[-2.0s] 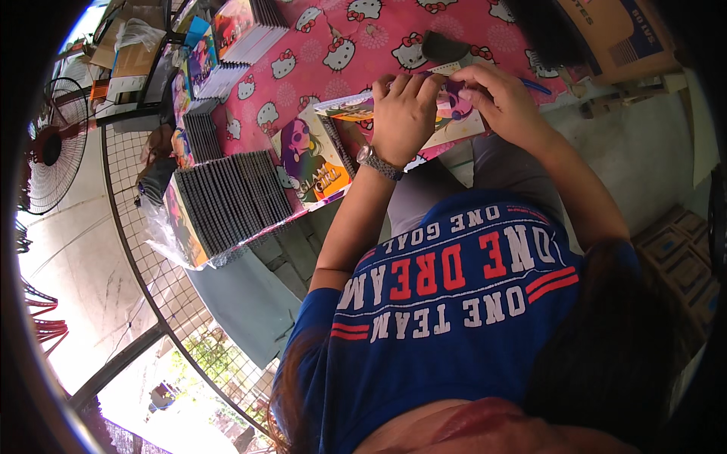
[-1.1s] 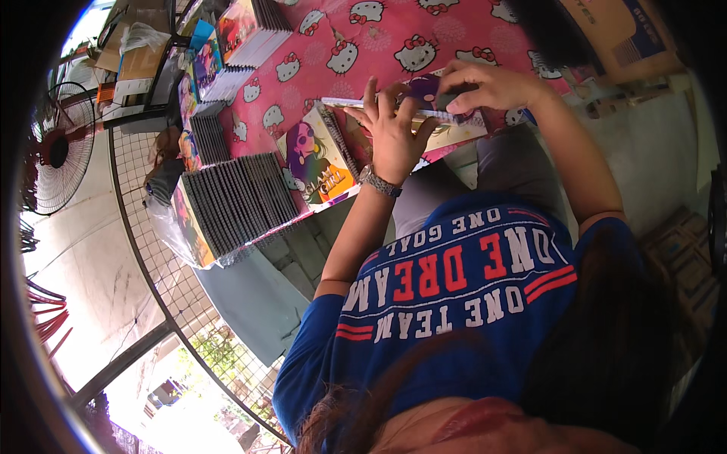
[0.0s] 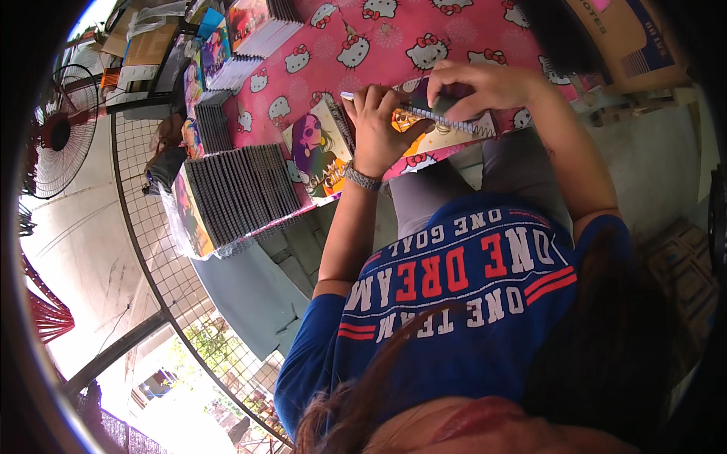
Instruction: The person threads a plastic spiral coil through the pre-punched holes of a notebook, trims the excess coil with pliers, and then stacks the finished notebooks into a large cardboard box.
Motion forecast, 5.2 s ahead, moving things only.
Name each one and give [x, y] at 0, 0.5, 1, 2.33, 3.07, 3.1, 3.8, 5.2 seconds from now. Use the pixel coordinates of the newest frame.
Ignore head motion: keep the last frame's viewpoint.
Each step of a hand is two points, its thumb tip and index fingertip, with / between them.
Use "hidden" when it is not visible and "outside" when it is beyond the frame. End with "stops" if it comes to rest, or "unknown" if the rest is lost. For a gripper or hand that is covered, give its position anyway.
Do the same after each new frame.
Glam Girl notebook: [418, 115] [438, 117] [444, 117] [425, 105] [452, 116] [453, 116] [444, 96] [315, 168]
dark green rubber pad: [451, 100] [461, 93] [436, 86] [454, 47] [418, 65] [428, 72] [477, 43] [489, 52]
black spiral coil: [448, 120] [459, 123] [450, 115] [426, 97] [470, 116] [471, 117] [441, 77] [333, 155]
left hand: [426, 124]/[408, 101] [448, 129]/[431, 105] [407, 113]/[397, 93] [407, 108]/[394, 95] [409, 115]/[398, 101] [409, 114]/[398, 100] [393, 99]/[387, 89] [303, 121]/[305, 109]
right hand: [453, 115]/[443, 97] [470, 120]/[452, 106] [438, 109]/[420, 98] [416, 102]/[419, 86] [433, 81]/[427, 72] [432, 83]/[422, 77] [476, 59]/[476, 28] [529, 106]/[526, 81]

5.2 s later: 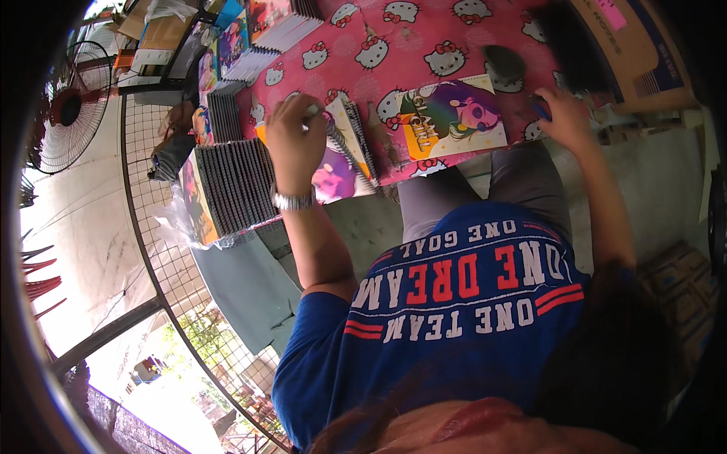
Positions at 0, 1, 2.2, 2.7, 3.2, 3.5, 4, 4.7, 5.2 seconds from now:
Glam Girl notebook: [329, 165] [332, 149] stops
Glam Girl notebook: [450, 118] [449, 105] [412, 105] [410, 102] [435, 109] stops
dark green rubber pad: [504, 64] [504, 64] [504, 64] [499, 66] [493, 96] [493, 108] [478, 106] [469, 100] [468, 92]
blue-handled pliers: [542, 109] [566, 105] stops
black spiral coil: [346, 153] hidden [363, 141] stops
black spiral coil: hidden hidden [493, 102] [482, 127] [475, 128] [478, 129] [469, 123] [460, 118] [457, 121]
left hand: [319, 118]/[322, 106] [431, 89]/[431, 75] [459, 109]/[470, 96] [460, 123]/[464, 109] [460, 131]/[453, 112] [465, 130]/[450, 111] [465, 131]/[448, 106] [447, 126]/[435, 106] [438, 125]/[427, 103]
right hand: [539, 119]/[537, 94] [550, 34]/[547, 29] [502, 112]/[491, 98] [515, 79]/[496, 65] [502, 107]/[473, 105] [496, 105]/[475, 106] [491, 107]/[468, 106] [482, 103]/[456, 98] [467, 99]/[446, 95]

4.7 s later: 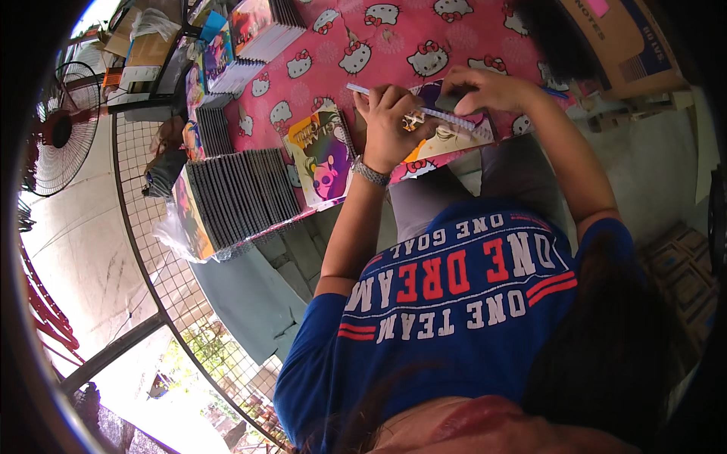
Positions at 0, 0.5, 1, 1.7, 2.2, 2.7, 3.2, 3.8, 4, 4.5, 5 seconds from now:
Glam Girl notebook: [423, 113] [424, 114] [432, 122] [441, 121] [449, 120] [418, 92] [425, 90] [317, 129] [317, 159] stops
Glam Girl notebook: [444, 134] [444, 134] [444, 134] [444, 134] [444, 134] [444, 134] [444, 134] [444, 134] [444, 134] [446, 115] [435, 103]
dark green rubber pad: [454, 99] [453, 91] [451, 104] [424, 86] [437, 75] [476, 49] stops
blue-handled pliers: [553, 93] [553, 93] [553, 93] [553, 93] [553, 93] [532, 115] [399, 144] [499, 93] [522, 102] [529, 101] [529, 101]
black spiral coil: [448, 117] [445, 121] [448, 125] [444, 117] [451, 116] [407, 70] [413, 74] [354, 119] [345, 149] stops
left hand: [434, 125]/[422, 107] [426, 125]/[413, 103] [438, 130]/[421, 107] [401, 114]/[395, 98] [404, 111]/[396, 96] [370, 108]/[375, 106] [381, 120]/[379, 112] [299, 177]/[295, 168] [306, 199]/[294, 194] [433, 92]/[432, 78] [419, 93]/[421, 78]
right hand: [469, 101]/[442, 97] [453, 98]/[432, 95] [455, 109]/[440, 99] [426, 99]/[410, 93] [442, 88]/[436, 68] [535, 127]/[529, 89] [418, 153]/[405, 118] [503, 108]/[502, 82] [521, 92]/[524, 71] [537, 36]/[542, 27] [535, 32]/[537, 21]

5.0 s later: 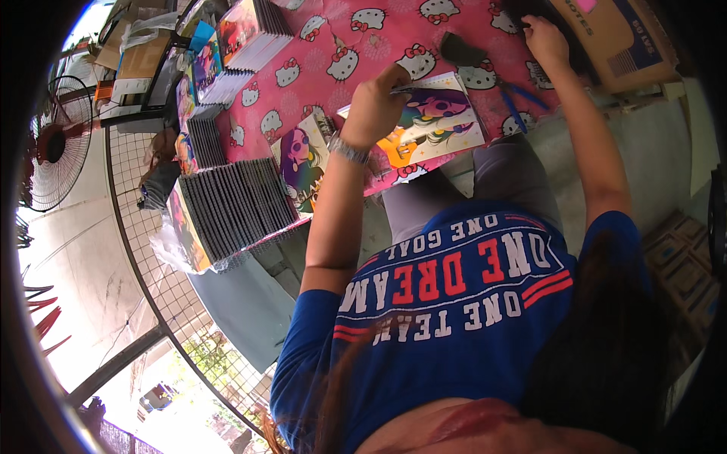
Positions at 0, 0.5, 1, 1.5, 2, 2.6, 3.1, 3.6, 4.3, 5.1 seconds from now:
Glam Girl notebook: [418, 111] [406, 119] [415, 123] [413, 123] [386, 119] [416, 118] [420, 121] [415, 120] [441, 124] [445, 124]
dark green rubber pad: [462, 50] [462, 50] [462, 50] [462, 50] [462, 50] [462, 110] [464, 107] [454, 101] [447, 104] [424, 88]
black spiral coil: hidden hidden [475, 111] [472, 111] [468, 119] [455, 125] [454, 129] [443, 121] [454, 126] [448, 118]
left hand: [406, 98]/[407, 83] [412, 115]/[427, 102] [438, 120]/[428, 109] [439, 115]/[437, 101] [452, 123]/[454, 109] [446, 133]/[433, 116] [451, 137]/[434, 115] [422, 128]/[409, 107] [421, 123]/[413, 106] [406, 117]/[399, 100]
right hand: [522, 29]/[523, 17] [498, 47]/[484, 30] [485, 109]/[474, 102] [490, 118]/[473, 106] [465, 86]/[458, 76] [475, 122]/[461, 105] [485, 119]/[458, 109] [463, 120]/[438, 107] [464, 114]/[441, 101] [441, 105]/[415, 95]

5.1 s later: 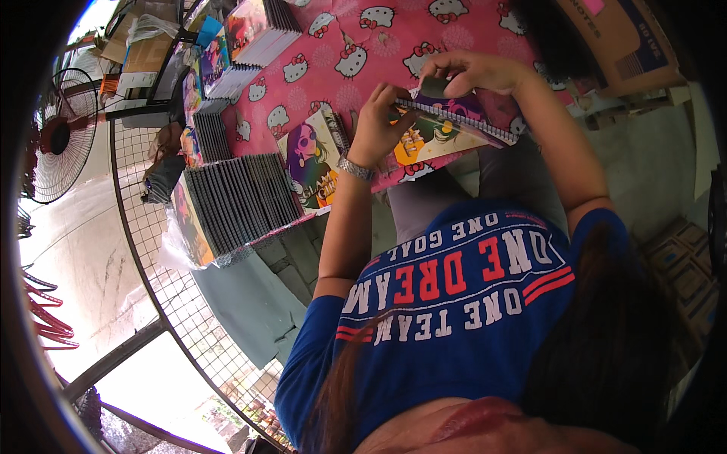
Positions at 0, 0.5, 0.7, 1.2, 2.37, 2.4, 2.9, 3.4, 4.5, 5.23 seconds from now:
Glam Girl notebook: [454, 121] [426, 87] [427, 83] [432, 84] [316, 162] stops
Glam Girl notebook: [437, 135] [437, 135] [437, 135] [437, 135] [437, 135] [437, 135] [450, 123] [441, 116] [402, 99] [397, 105]
dark green rubber pad: [435, 85] [481, 56] stops
blue-handled pliers: hidden [520, 98] [512, 121] [403, 143] [539, 106] stops
black spiral coil: [457, 117] [415, 71] [415, 69] [421, 70] [343, 139] stops
black spiral coil: hidden hidden hidden hidden hidden hidden hidden [532, 46] [468, 93] [475, 106]
left hand: [416, 114]/[409, 97] [378, 108]/[374, 100] [377, 109]/[375, 103] [374, 120]/[374, 109] [432, 100]/[428, 80] [432, 100]/[427, 80] [433, 96]/[427, 78] [420, 101]/[428, 86] [439, 102]/[438, 90] [436, 96]/[442, 86]
right hand: [451, 102]/[426, 92] [515, 104]/[518, 75] [508, 134]/[510, 98] [418, 162]/[405, 128] [531, 28]/[531, 23] [531, 28]/[530, 22] [525, 19]/[528, 12] [526, 20]/[521, 15] [474, 97]/[462, 85] [476, 103]/[467, 96]

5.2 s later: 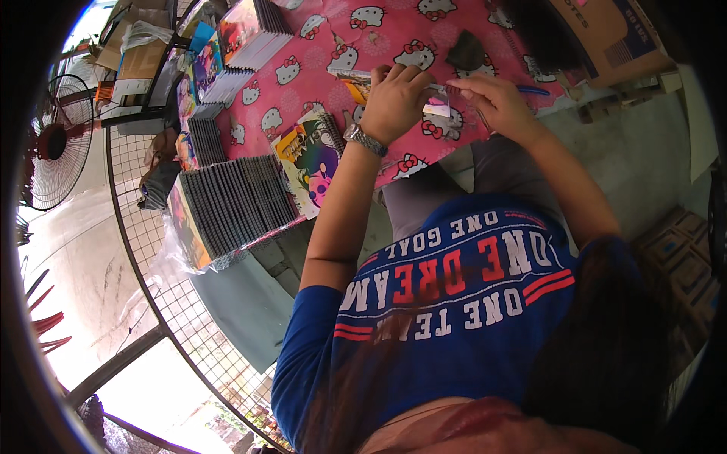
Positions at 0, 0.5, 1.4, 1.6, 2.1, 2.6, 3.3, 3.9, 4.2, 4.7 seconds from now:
Glam Girl notebook: [381, 91] [379, 97] [401, 102] [399, 104] [401, 109] [399, 107] [412, 113] stops
dark green rubber pad: [466, 51] [466, 51] [461, 89] [467, 86] [437, 96] [427, 82] [434, 89] [408, 74] [391, 86] [410, 65]
black spiral coil: [466, 100] [448, 105] [435, 107] [435, 109] [436, 110] [426, 107] [433, 110] [422, 101] [425, 100] [418, 103]
left hand: [426, 92]/[432, 82] [433, 103]/[435, 89] [428, 114]/[413, 95] [430, 115]/[412, 94] [428, 119]/[409, 95] [405, 111]/[390, 93] [410, 113]/[395, 96] [376, 99]/[370, 84] [379, 103]/[373, 90] [371, 105]/[367, 93]
right hand: [466, 97]/[457, 90] [455, 97]/[446, 82] [478, 91]/[444, 84] [478, 87]/[444, 81] [463, 100]/[439, 92] [450, 88]/[420, 84] [452, 88]/[422, 86] [431, 64]/[402, 67] [416, 86]/[401, 83] [417, 72]/[405, 56]

